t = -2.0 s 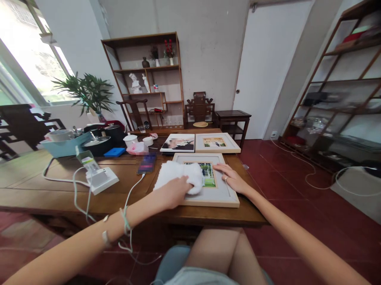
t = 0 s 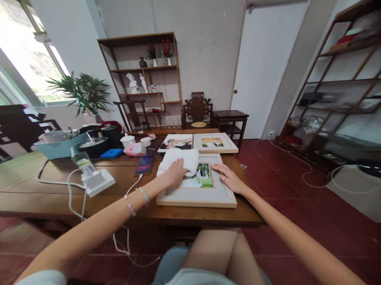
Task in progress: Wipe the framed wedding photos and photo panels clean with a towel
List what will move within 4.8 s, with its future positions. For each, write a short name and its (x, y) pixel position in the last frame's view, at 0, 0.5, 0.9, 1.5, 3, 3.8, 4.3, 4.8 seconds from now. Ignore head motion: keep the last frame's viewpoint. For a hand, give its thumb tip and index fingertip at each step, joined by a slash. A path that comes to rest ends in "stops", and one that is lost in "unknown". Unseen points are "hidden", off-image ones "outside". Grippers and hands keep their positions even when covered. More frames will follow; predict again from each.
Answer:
white towel: (179, 162) (184, 185) (184, 158) (193, 187) (198, 172) (182, 179) (201, 156) (192, 155)
left hand: (180, 173)/(186, 172) (185, 206)/(193, 204) (189, 172)/(193, 169) (200, 205)/(202, 209) (210, 187)/(213, 184) (191, 191)/(193, 193) (203, 167)/(210, 167) (194, 167)/(199, 169)

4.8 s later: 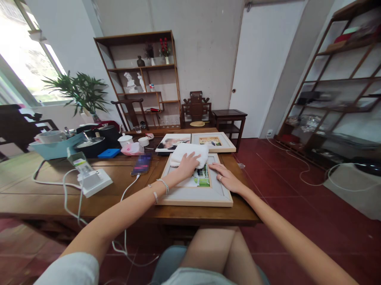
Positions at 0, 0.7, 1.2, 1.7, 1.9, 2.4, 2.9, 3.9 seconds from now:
white towel: (189, 154) (173, 175) (175, 155) (169, 183) (172, 186) (175, 158) (179, 187) (198, 175)
left hand: (191, 166)/(197, 168) (177, 192)/(182, 191) (179, 168)/(183, 164) (171, 199)/(179, 196) (175, 207)/(182, 203) (188, 170)/(186, 168) (196, 205)/(192, 205) (213, 193)/(214, 188)
right hand: (218, 178)/(207, 167) (218, 178)/(207, 167) (219, 178)/(207, 167) (218, 178)/(207, 167) (218, 178)/(207, 167) (219, 178)/(208, 167) (218, 178)/(208, 167) (219, 174)/(215, 157)

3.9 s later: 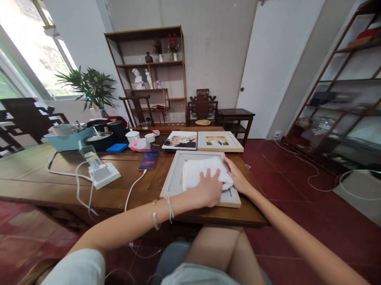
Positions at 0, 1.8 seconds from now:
white towel: (205, 173) (161, 174)
left hand: (220, 192)/(221, 186) (164, 186)/(162, 197)

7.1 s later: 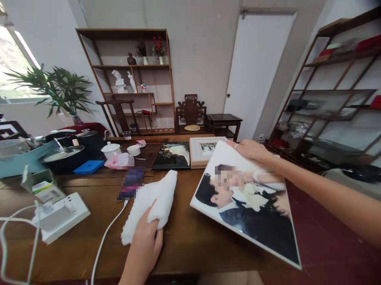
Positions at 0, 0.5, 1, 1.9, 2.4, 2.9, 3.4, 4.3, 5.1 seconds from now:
white towel: (151, 203) (151, 204) (151, 204) (154, 205) (158, 201) (158, 198) (162, 185) (170, 192) (176, 183)
white close-up wedding photo panel: (245, 198) (241, 212) (240, 210) (205, 210) (207, 206) stops
left hand: (158, 223)/(162, 223) (158, 222)/(163, 225) (159, 222)/(164, 221) (170, 215)/(169, 219) (173, 211)/(180, 210) (173, 208)/(180, 203) (175, 193)/(181, 189) (182, 206)/(188, 206) (191, 193)/(194, 191)
right hand: (228, 142)/(239, 153) (242, 169)/(249, 177) (252, 177)/(251, 187) (232, 200)/(231, 187) (230, 204)/(225, 196) (227, 200)/(222, 189) (226, 204)/(220, 186) (224, 201)/(219, 186) (223, 202)/(219, 186)

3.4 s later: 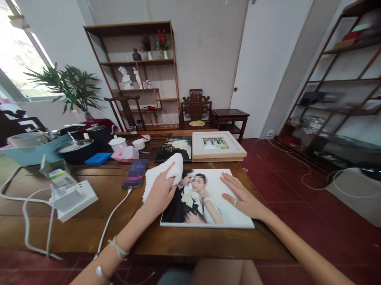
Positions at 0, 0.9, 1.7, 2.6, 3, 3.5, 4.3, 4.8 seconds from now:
white towel: (162, 176) (169, 182) (175, 174) (178, 177) (182, 208) (178, 184) (190, 217) (181, 175)
left hand: (174, 184)/(180, 180) (181, 196)/(186, 196) (190, 184)/(194, 183) (194, 187)/(196, 182) (203, 231)/(201, 231) (196, 197)/(197, 193) (213, 249)/(215, 241) (201, 186)/(199, 181)
right hand: (224, 196)/(219, 179) (222, 193)/(218, 178) (221, 194)/(218, 178) (224, 189)/(219, 177) stops

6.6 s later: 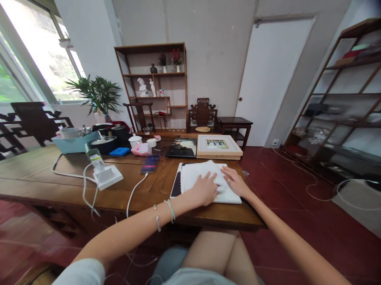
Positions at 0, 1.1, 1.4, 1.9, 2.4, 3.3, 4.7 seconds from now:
white towel: (201, 177) (206, 170) (209, 166) (214, 197) (179, 168) (178, 181) (184, 163)
left hand: (218, 193)/(216, 188) (223, 180)/(222, 178) (224, 170)/(222, 172) (232, 220)/(229, 217) (194, 174)/(195, 171) (189, 196)/(194, 194) (195, 170)/(196, 171)

